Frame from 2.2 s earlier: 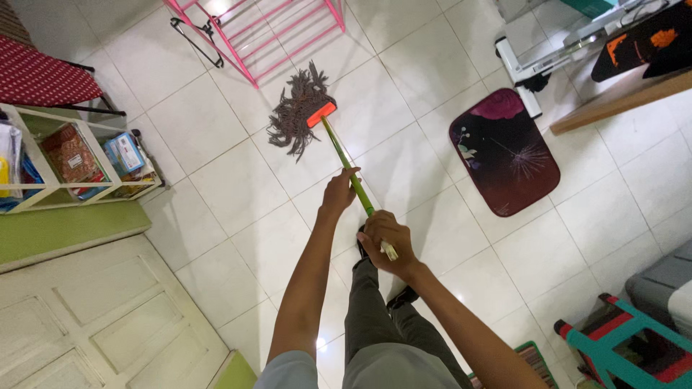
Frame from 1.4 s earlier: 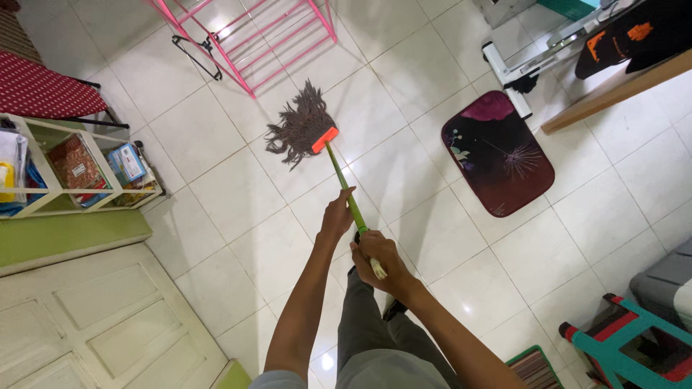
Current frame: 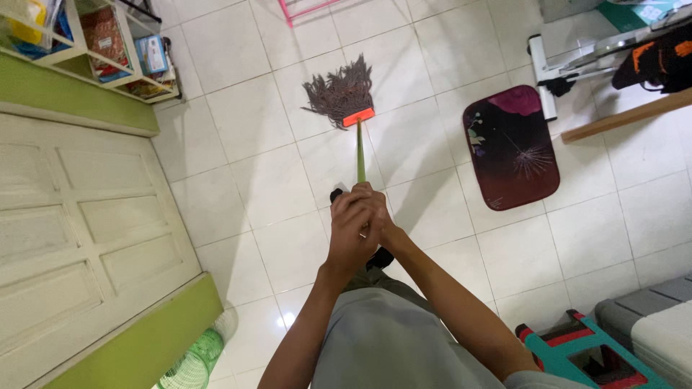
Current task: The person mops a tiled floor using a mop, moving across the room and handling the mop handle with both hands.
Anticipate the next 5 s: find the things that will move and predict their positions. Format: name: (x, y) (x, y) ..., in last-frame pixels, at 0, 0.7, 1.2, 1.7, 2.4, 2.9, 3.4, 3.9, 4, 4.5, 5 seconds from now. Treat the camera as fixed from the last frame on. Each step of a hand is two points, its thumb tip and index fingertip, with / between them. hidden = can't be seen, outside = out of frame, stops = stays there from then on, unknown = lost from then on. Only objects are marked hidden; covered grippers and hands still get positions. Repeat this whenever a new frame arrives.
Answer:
string mop with green handle and orange clamp: (359, 119) (370, 124) (374, 122) (395, 99) (421, 52) (422, 46) (423, 56) (432, 72) (432, 72) (423, 76) (427, 67)
left hand: (382, 212)/(375, 225) (384, 204)/(386, 208) (403, 187)/(396, 202) (445, 143)/(434, 162) (478, 95)/(470, 116) (477, 101)/(472, 123) (485, 111)/(480, 136) (490, 137)/(487, 162) (486, 141)/(484, 165) (495, 149)/(489, 176) (486, 157)/(482, 182)
right hand: (342, 214)/(347, 216) (349, 189)/(364, 193) (379, 174)/(372, 172) (398, 157)/(398, 155) (422, 113)/(424, 116) (424, 115)/(425, 118) (431, 125)/(427, 125) (434, 151)/(434, 146) (432, 153)/(432, 149) (425, 164)/(435, 157) (419, 153)/(433, 154)

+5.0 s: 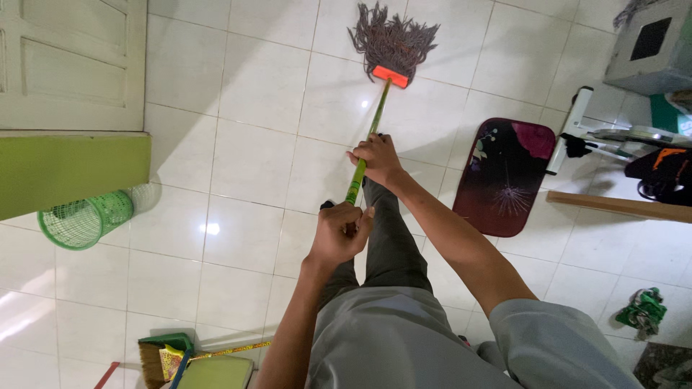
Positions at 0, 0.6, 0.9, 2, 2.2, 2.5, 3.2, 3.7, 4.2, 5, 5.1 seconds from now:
string mop with green handle and orange clamp: (390, 78) (397, 62) (404, 69) (416, 94) (428, 80) (432, 80) (423, 95) (410, 90) (409, 81) (419, 71) (421, 73)
left hand: (371, 210)/(354, 231) (379, 197)/(358, 214) (374, 197)/(358, 218) (371, 223)/(353, 244) (391, 225)/(369, 240) (399, 221)/(375, 238) (397, 194)/(378, 218) (379, 179)/(360, 205) (365, 158)/(348, 181) (365, 174)/(341, 186) (365, 175)/(340, 187)
right hand: (349, 155)/(362, 163) (361, 134)/(370, 146) (361, 137)/(371, 149) (364, 161)/(368, 172) (378, 156)/(384, 169) (379, 157)/(386, 167) (371, 156)/(378, 163) (357, 148)/(365, 157) (355, 134)/(358, 142) (359, 135)/(363, 147) (360, 137)/(366, 149)

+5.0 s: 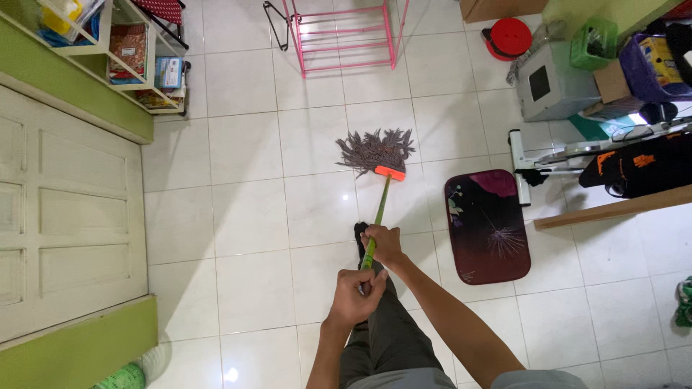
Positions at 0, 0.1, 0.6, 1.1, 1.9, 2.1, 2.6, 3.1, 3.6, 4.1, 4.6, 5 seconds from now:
string mop with green handle and orange clamp: (389, 174) (392, 174) (397, 184) (391, 186) (399, 173) (399, 170) (396, 200) (393, 215) (417, 188) (419, 201) (415, 227) (410, 230)
left hand: (386, 274)/(370, 294) (385, 275)/(369, 296) (384, 273)/(370, 293) (389, 279)/(373, 301) (395, 284)/(379, 304) (392, 288)/(378, 308) (386, 322)/(369, 345) (383, 332)/(362, 356) (411, 304)/(392, 321) (414, 310)/(394, 326) (408, 319)/(390, 336) (399, 316)/(379, 332)
right hand: (363, 237)/(371, 245) (364, 238)/(374, 246) (367, 243)/(377, 251) (363, 247)/(373, 254) (369, 240)/(378, 248) (364, 240)/(375, 246) (356, 267)/(366, 275) (356, 274)/(366, 284) (382, 251)/(388, 258) (380, 256)/(386, 264) (372, 270)/(379, 276) (364, 275)/(374, 273)

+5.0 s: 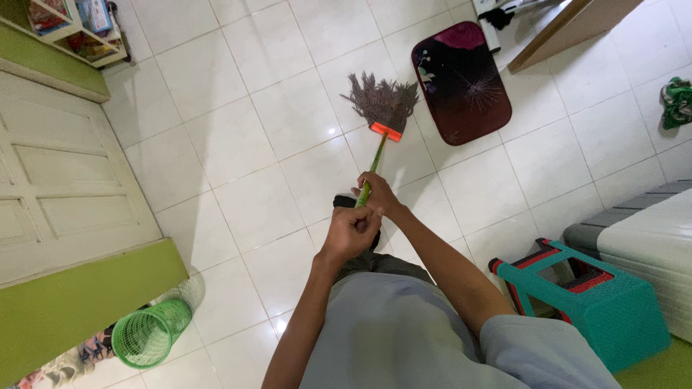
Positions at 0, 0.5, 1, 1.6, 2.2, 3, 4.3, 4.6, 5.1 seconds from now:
string mop with green handle and orange clamp: (386, 133) (386, 129) (384, 126) (382, 142) (397, 168) (402, 173) (350, 213) (346, 212) (372, 193)
left hand: (382, 213)/(365, 232) (380, 209)/(363, 222) (382, 204)/(364, 219) (388, 210)/(373, 228) (406, 238)/(382, 261) (402, 239)/(401, 254) (331, 302)/(318, 316) (314, 319)/(303, 331) (333, 328)/(319, 345)
right hand: (354, 192)/(363, 188) (358, 191)/(362, 176) (361, 185)/(363, 167) (361, 196)/(361, 177) (366, 218)/(367, 203) (377, 201)/(379, 201) (337, 242)/(336, 241) (327, 246)/(327, 248) (344, 242)/(343, 244)

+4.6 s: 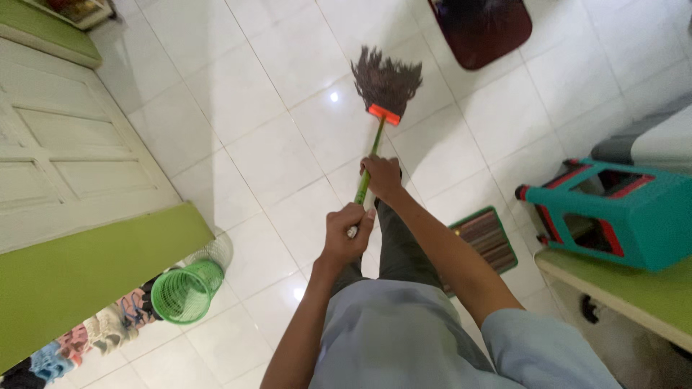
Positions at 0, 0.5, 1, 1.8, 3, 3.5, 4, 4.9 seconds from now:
string mop with green handle and orange clamp: (384, 116) (409, 92) (429, 65) (414, 93) (446, 39) (419, 56) (389, 87) (360, 99)
left hand: (372, 211)/(362, 225) (393, 218)/(380, 236) (433, 194)/(417, 212) (406, 209)/(392, 231) (468, 170)/(448, 188) (448, 185)/(437, 201) (406, 209)/(392, 224) (354, 179)/(350, 179)
right hand: (364, 170)/(363, 172) (379, 166)/(379, 168) (398, 136)/(401, 139) (377, 159)/(384, 164) (413, 125)/(421, 129) (396, 163)/(404, 125) (367, 212)/(371, 190) (408, 170)/(402, 187)

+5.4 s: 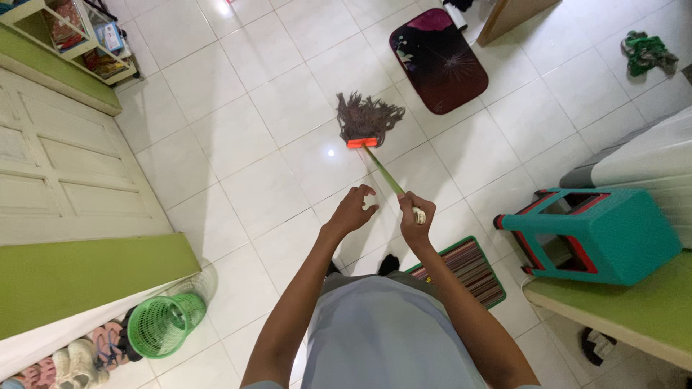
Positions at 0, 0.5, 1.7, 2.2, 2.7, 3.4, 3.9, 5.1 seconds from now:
string mop with green handle and orange clamp: (362, 144) (372, 149) (384, 113) (373, 88) (375, 100) (371, 114) (329, 96) (319, 140)
left hand: (377, 207)/(373, 193) (399, 206)/(391, 183) (417, 180)/(415, 168) (407, 150)/(407, 141) (409, 163)/(409, 153) (421, 173)/(411, 171) (383, 158)/(376, 157) (375, 181)/(368, 172)
right hand: (402, 194)/(406, 212) (418, 198)/(428, 213) (451, 204)/(467, 213) (444, 171)/(462, 178) (444, 181)/(461, 187) (451, 197)/(470, 206) (404, 183)/(416, 189) (389, 192)/(404, 196)

